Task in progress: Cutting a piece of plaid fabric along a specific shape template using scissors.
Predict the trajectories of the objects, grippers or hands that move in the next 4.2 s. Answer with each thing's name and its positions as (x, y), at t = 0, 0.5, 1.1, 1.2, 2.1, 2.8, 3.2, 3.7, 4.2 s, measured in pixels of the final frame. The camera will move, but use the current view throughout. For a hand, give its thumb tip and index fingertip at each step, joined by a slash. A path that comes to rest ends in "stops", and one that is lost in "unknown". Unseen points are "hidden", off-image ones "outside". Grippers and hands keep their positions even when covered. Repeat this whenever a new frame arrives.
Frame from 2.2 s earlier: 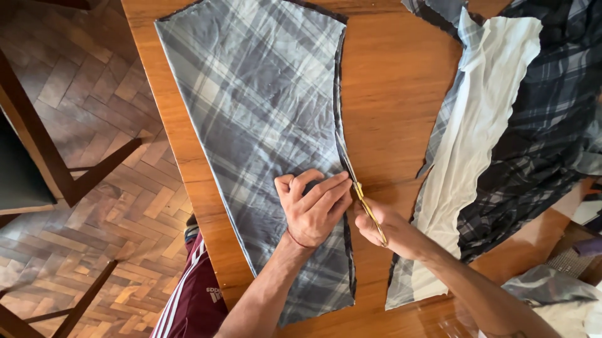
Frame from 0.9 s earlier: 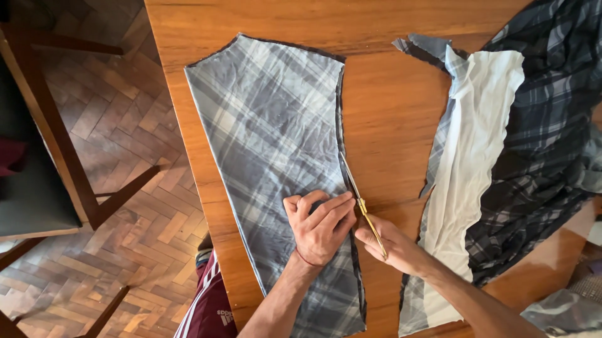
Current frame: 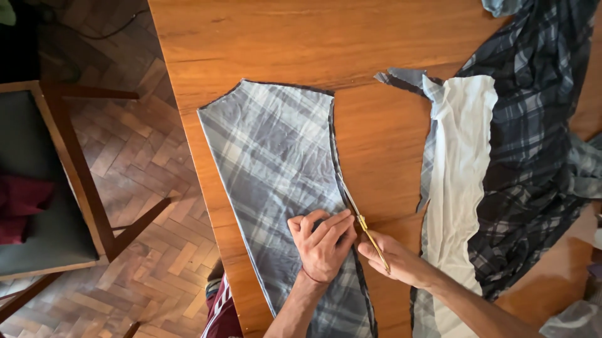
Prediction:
gold-handled scissors: (362, 223) (358, 229) (357, 219) (356, 218) (431, 284) outside outside outside outside
thin grey fabric scrap: hidden hidden hidden hidden (356, 182) (417, 55) (400, 42) stops
left hand: (350, 221)/(350, 215) (353, 221)/(351, 218) (353, 222)/(350, 215) (352, 221)/(350, 215) (367, 228)/(361, 211) (418, 103)/(418, 91) (256, 329)/(254, 322) outside (124, 309)/(104, 300)
right hand: (365, 243)/(365, 251) (358, 247)/(349, 249) (357, 238)/(348, 245) (355, 236)/(346, 243) (414, 295)/(408, 293) outside outside outside outside

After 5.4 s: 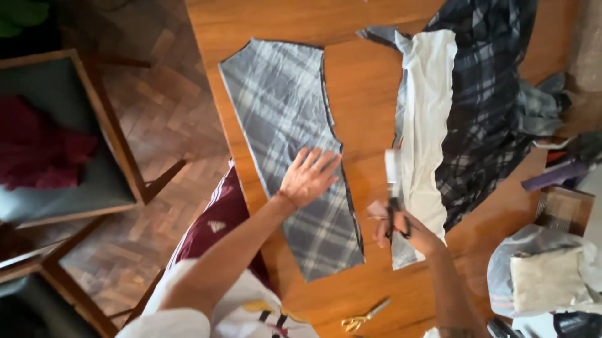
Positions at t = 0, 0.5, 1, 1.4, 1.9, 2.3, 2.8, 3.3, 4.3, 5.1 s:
black-handled scissors: (393, 199) (368, 161) (361, 160) (346, 151) (348, 153) (343, 150) (342, 149) (339, 149) (337, 146) (334, 143)
left hand: (336, 179)/(338, 154) (340, 156)/(334, 147) (331, 139)/(328, 140) (331, 140)/(326, 138) (331, 144)/(326, 139) (331, 144)/(326, 139) (331, 144)/(327, 138) (330, 141)/(325, 139) stops
right hand: (396, 211)/(382, 209) (373, 181)/(374, 185) (366, 185)/(373, 184) (351, 178)/(348, 177) (351, 181)/(348, 177) (347, 178)/(337, 171) (344, 176)/(336, 169) (339, 177)/(331, 164) (337, 174)/(330, 161) (332, 172)/(331, 164)

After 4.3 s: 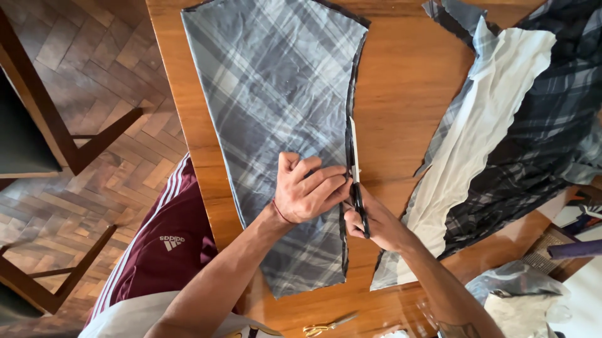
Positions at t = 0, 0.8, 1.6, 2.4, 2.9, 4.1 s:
black-handled scissors: (357, 179) (353, 176) (353, 165) (350, 154) (351, 152) (354, 132)
left hand: (346, 176)/(342, 177) (346, 180)/(340, 179) (346, 179)/(339, 179) (348, 184)/(334, 179) (353, 194)/(333, 178) (340, 179)/(331, 180)
right hand: (346, 210)/(337, 185) (340, 207)/(338, 191) (343, 197)/(343, 193) (342, 191)/(336, 186) (340, 184)/(332, 177) (339, 164)/(331, 154)

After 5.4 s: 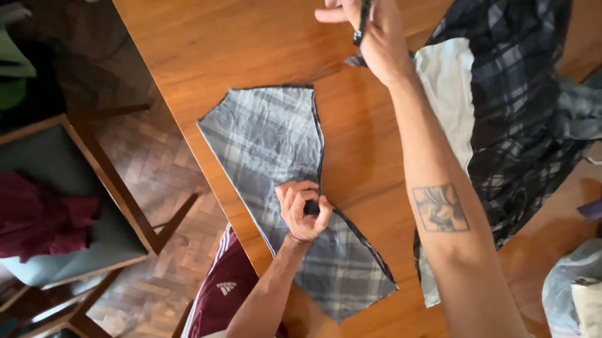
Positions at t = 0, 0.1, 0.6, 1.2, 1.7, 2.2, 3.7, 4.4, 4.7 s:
black-handled scissors: (364, 14) (391, 20) (425, 293) (412, 327) (406, 329) stops
grey plaid fabric panel: (287, 195) (287, 195) (287, 195) (287, 195) (287, 195) (298, 200) (291, 205) (287, 199) (285, 197)
left hand: (323, 196)/(316, 198) (327, 195)/(318, 196) (334, 197)/(333, 186) (233, 169)/(233, 134) (232, 151)/(245, 115) (252, 135)/(263, 120) (307, 84)/(305, 76) (344, 199)/(350, 192) (346, 196)/(345, 191)
right hand: outside (371, 21)/(376, 22) (411, 313)/(418, 309) (384, 337)/outside (318, 314)/(343, 308) (329, 321)/(343, 327) (364, 305)/(368, 310) (341, 315)/(348, 324) (307, 325)/(312, 333)

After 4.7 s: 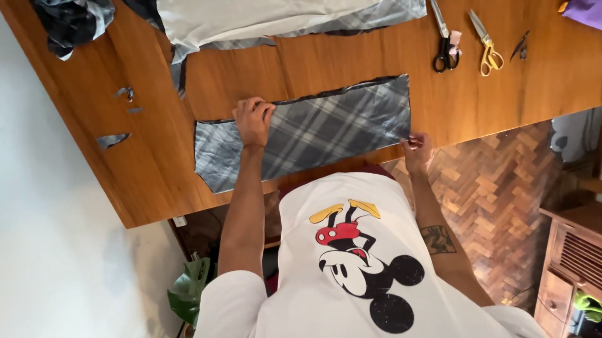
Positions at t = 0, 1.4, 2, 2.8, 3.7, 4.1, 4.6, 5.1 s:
grey plaid fabric panel: (304, 133) (301, 136) (295, 144) (296, 136) (305, 138) (307, 139) (320, 135) (332, 128)
left hand: (274, 107)/(270, 107) (295, 172)/(295, 156) (228, 200)/(223, 196) (215, 189)/(212, 193) (216, 190)/(214, 196) (216, 190)/(213, 196) (331, 125)/(322, 122) (407, 88)/(415, 76)
right hand: (401, 139)/(412, 135) (387, 134)/(394, 114) (376, 140)/(384, 117) (421, 128)/(428, 122) (413, 124)/(421, 122) (418, 117)/(426, 114) (390, 128)/(394, 125) (411, 139)/(417, 136)

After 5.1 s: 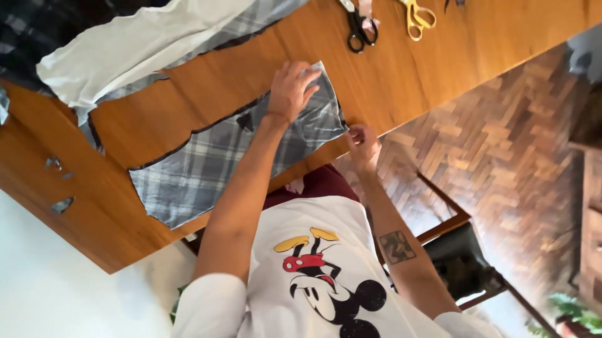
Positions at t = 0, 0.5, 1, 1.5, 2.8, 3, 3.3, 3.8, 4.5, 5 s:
grey plaid fabric panel: (243, 152) (257, 146) (264, 141) (265, 135) (270, 128) (267, 128) (263, 130) (261, 130) (258, 134) (252, 140)
left hand: (315, 85)/(317, 71) (320, 58)/(316, 55) (317, 61)/(317, 55) (318, 52)/(319, 45) (328, 117)/(329, 112) (318, 126)/(322, 123) (313, 133)/(317, 132) (313, 140)/(315, 137) (305, 147)/(314, 139) (292, 148)/(299, 140)
right hand: (346, 134)/(352, 128) (354, 131)/(362, 132) (359, 127)/(358, 118) (338, 131)/(355, 113) (343, 124)/(347, 119) (343, 129)/(344, 120) (344, 135)/(344, 124) (346, 133)/(345, 119) (333, 134)/(337, 121) (335, 138)/(339, 123)

